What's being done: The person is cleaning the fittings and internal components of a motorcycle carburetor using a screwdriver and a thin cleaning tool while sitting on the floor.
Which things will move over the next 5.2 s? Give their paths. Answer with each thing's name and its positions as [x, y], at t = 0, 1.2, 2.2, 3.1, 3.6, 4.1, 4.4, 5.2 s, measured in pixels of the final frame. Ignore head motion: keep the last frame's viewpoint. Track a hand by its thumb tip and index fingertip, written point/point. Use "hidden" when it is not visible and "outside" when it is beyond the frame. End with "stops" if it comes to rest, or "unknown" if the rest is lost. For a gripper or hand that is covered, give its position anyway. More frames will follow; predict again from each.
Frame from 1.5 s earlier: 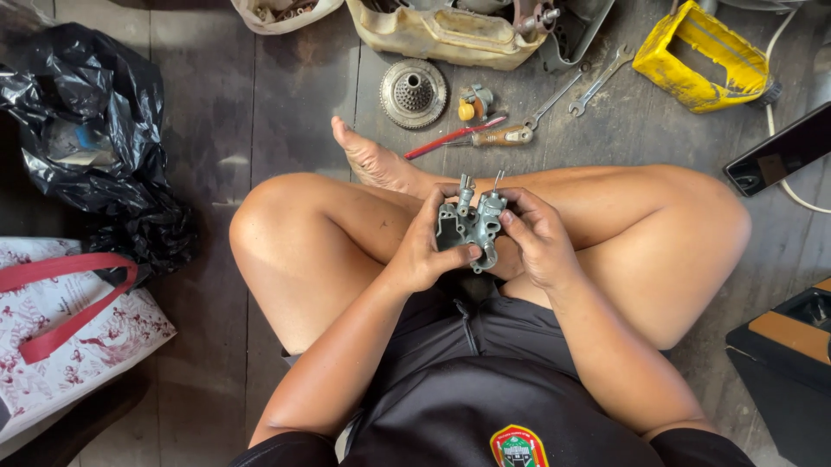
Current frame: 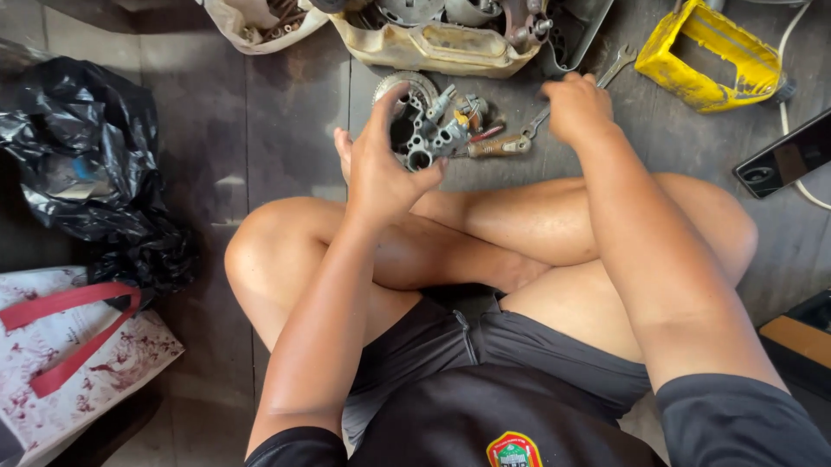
grey metal carburetor: [426, 132] [417, 111] [421, 139] [464, 152] [467, 155] [465, 163] [466, 163] [456, 179]
red toothbrush: [483, 134] [516, 168] [462, 170] [536, 174] [500, 216] [527, 209] [514, 213] [495, 238]
left hand: [441, 165]/[409, 88] [442, 149]/[390, 68] [383, 120]/[374, 104] [428, 137]/[444, 125] [432, 139]/[454, 128] [431, 141]/[448, 125] [427, 142]/[442, 122] [415, 165]/[432, 143]
right hand: [569, 116]/[547, 97] [533, 162]/[523, 150] [492, 203]/[484, 183] [532, 224]/[531, 202] [533, 233]/[530, 202] [553, 227]/[557, 196] [545, 238]/[539, 212] [531, 243]/[528, 216]

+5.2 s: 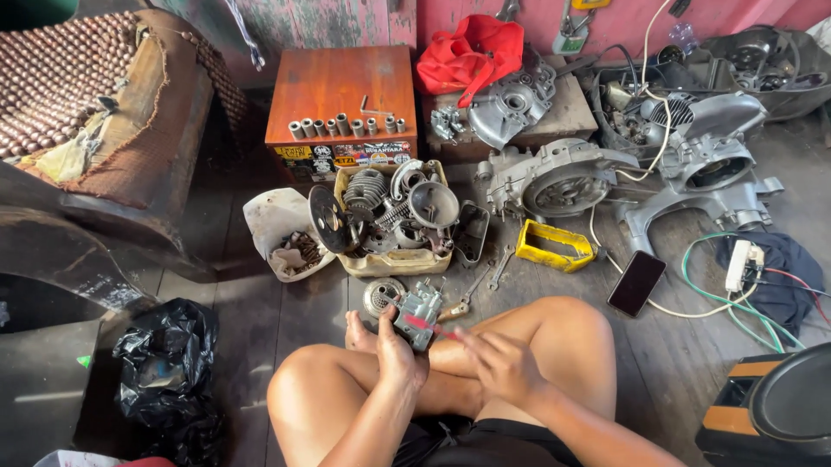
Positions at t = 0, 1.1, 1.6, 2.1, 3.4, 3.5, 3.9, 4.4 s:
grey metal carburetor: [418, 315] [415, 321] [416, 356] [420, 381] [416, 375] [416, 377] stops
red toothbrush: [441, 332] [439, 337] [443, 355] [440, 382] [446, 364] [445, 369] [439, 377] [445, 356]
left hand: [390, 309]/[401, 300] [389, 316]/[394, 304] [402, 339]/[412, 322] [408, 358]/[420, 353] [407, 349]/[418, 347] [407, 351]/[418, 347] [406, 350]/[418, 350] [400, 352]/[416, 354]
right hand: [475, 344]/[461, 320] [470, 347]/[458, 328] [479, 349]/[463, 339] [473, 364]/[459, 354] [474, 360]/[463, 353] [478, 357]/[463, 350] [469, 363]/[455, 357] [478, 353]/[462, 345]

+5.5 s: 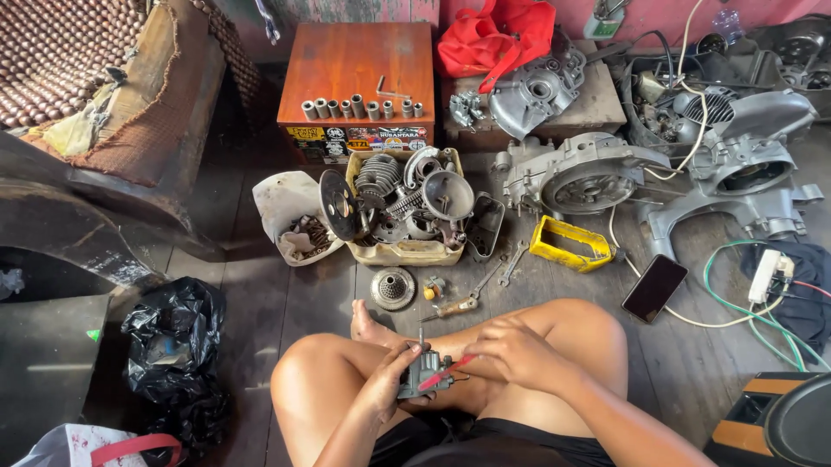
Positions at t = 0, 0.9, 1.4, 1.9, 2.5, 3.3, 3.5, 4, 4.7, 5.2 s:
grey metal carburetor: [423, 375] [425, 376] [427, 378] [424, 378] [425, 377] [426, 374] [426, 376] [430, 381] [444, 370] [431, 369]
red toothbrush: [453, 368] [457, 353] [461, 353] [461, 371] [463, 354] [460, 363] [460, 351] [465, 356] [479, 343] [473, 349]
left hand: [415, 346]/[427, 347] [414, 347]/[427, 349] [413, 346]/[427, 350] [415, 348]/[429, 351] [413, 348]/[427, 350] [414, 347]/[427, 348] [413, 346]/[427, 348] [416, 348]/[431, 349] [434, 340]/[445, 344] [421, 341]/[435, 341]
right hand: [480, 358]/[469, 349] [492, 354]/[475, 346] [490, 356]/[476, 350] [491, 356]/[476, 350] [494, 353]/[479, 346] [492, 352]/[475, 347] [492, 352]/[476, 344] [498, 355]/[483, 346] [513, 353]/[494, 344] [506, 353]/[487, 346]

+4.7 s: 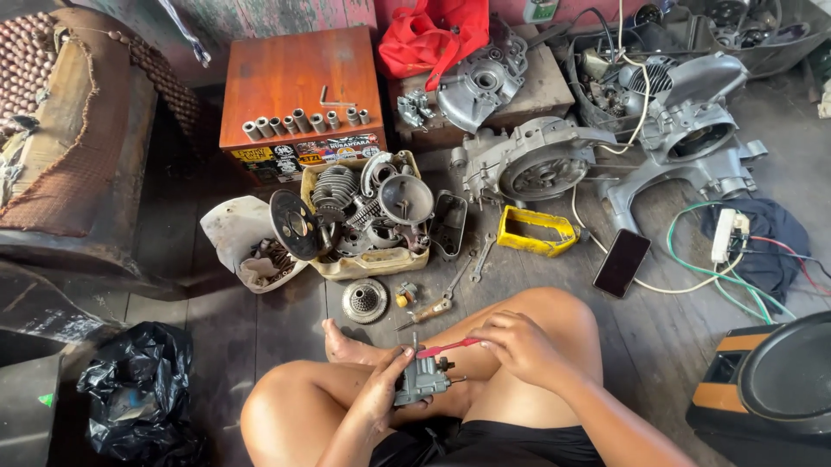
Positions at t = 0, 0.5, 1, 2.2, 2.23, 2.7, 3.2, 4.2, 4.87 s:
grey metal carburetor: [422, 377] [409, 378] [410, 378] [414, 382] [414, 381] [410, 380] [407, 373] [423, 368] [408, 367]
red toothbrush: [454, 345] [448, 352] [441, 372] [444, 350] [446, 356] [444, 370] [441, 330] hidden [431, 317]
left hand: [408, 348]/[420, 350] [396, 351]/[410, 349] [393, 347]/[412, 356] [397, 349]/[418, 360] [397, 349]/[418, 360] [393, 349]/[415, 355] [387, 344]/[410, 351] [401, 366]/[414, 359] [390, 347]/[403, 347]
right hand: [488, 350]/[469, 344] [481, 351]/[462, 347] [488, 351]/[454, 353] [490, 351]/[458, 350] [490, 350]/[459, 351] [474, 349]/[457, 348] [474, 327]/[456, 320] unknown

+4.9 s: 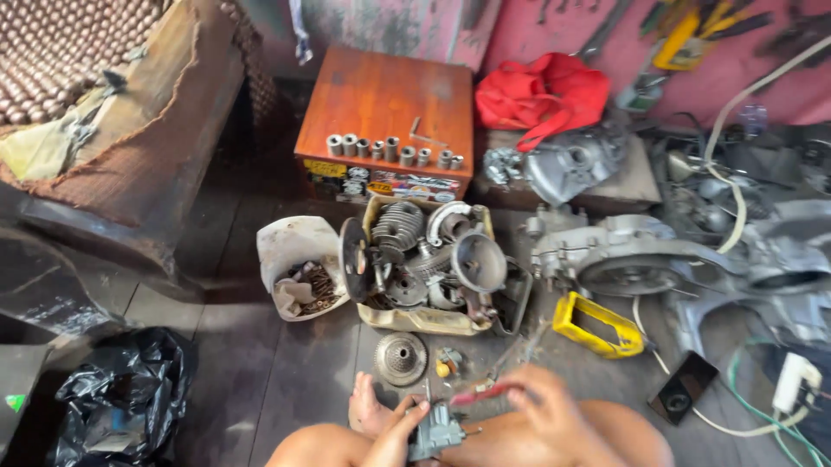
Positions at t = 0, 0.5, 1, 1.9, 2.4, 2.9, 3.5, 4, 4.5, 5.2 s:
grey metal carburetor: [436, 432] outside outside outside outside outside outside [463, 463] outside [443, 464]
red toothbrush: [486, 393] [496, 466] outside [534, 457] [536, 452] outside outside [528, 442] outside outside
left hand: [421, 404]/[432, 404] [461, 451]/[466, 453] outside [464, 434]/[480, 424] [472, 452]/[480, 418] outside/[450, 435] outside/[454, 436] [462, 458]/[428, 443] outside/[441, 431] [408, 448]/[410, 430]
right hand: [511, 395]/[502, 380] outside/[515, 460] outside outside/[561, 457] outside/[560, 453] outside outside outside/[516, 439] outside/[510, 464] outside

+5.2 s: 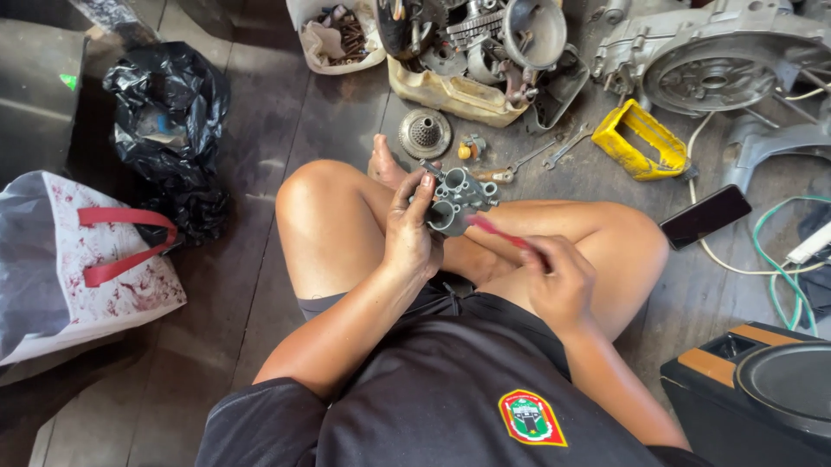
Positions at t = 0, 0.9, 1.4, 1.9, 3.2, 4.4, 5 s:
grey metal carburetor: [456, 201] [467, 197] [455, 205] [433, 192] [458, 213] [465, 219] [467, 219]
red toothbrush: [506, 236] [486, 240] [511, 229] [545, 220] [501, 242] stops
left hand: [427, 177]/[431, 168] [437, 174]/[438, 165] [428, 177]/[433, 170] [404, 167]/[407, 167] [430, 188]/[436, 178] [437, 193]/[446, 181] [439, 193]/[445, 184]
right hand: [529, 242]/[530, 236] [518, 233]/[518, 227] [532, 230]/[534, 225] [558, 225]/[556, 220] [517, 243]/[518, 237] [515, 249]/[518, 240] [515, 251]/[518, 242]

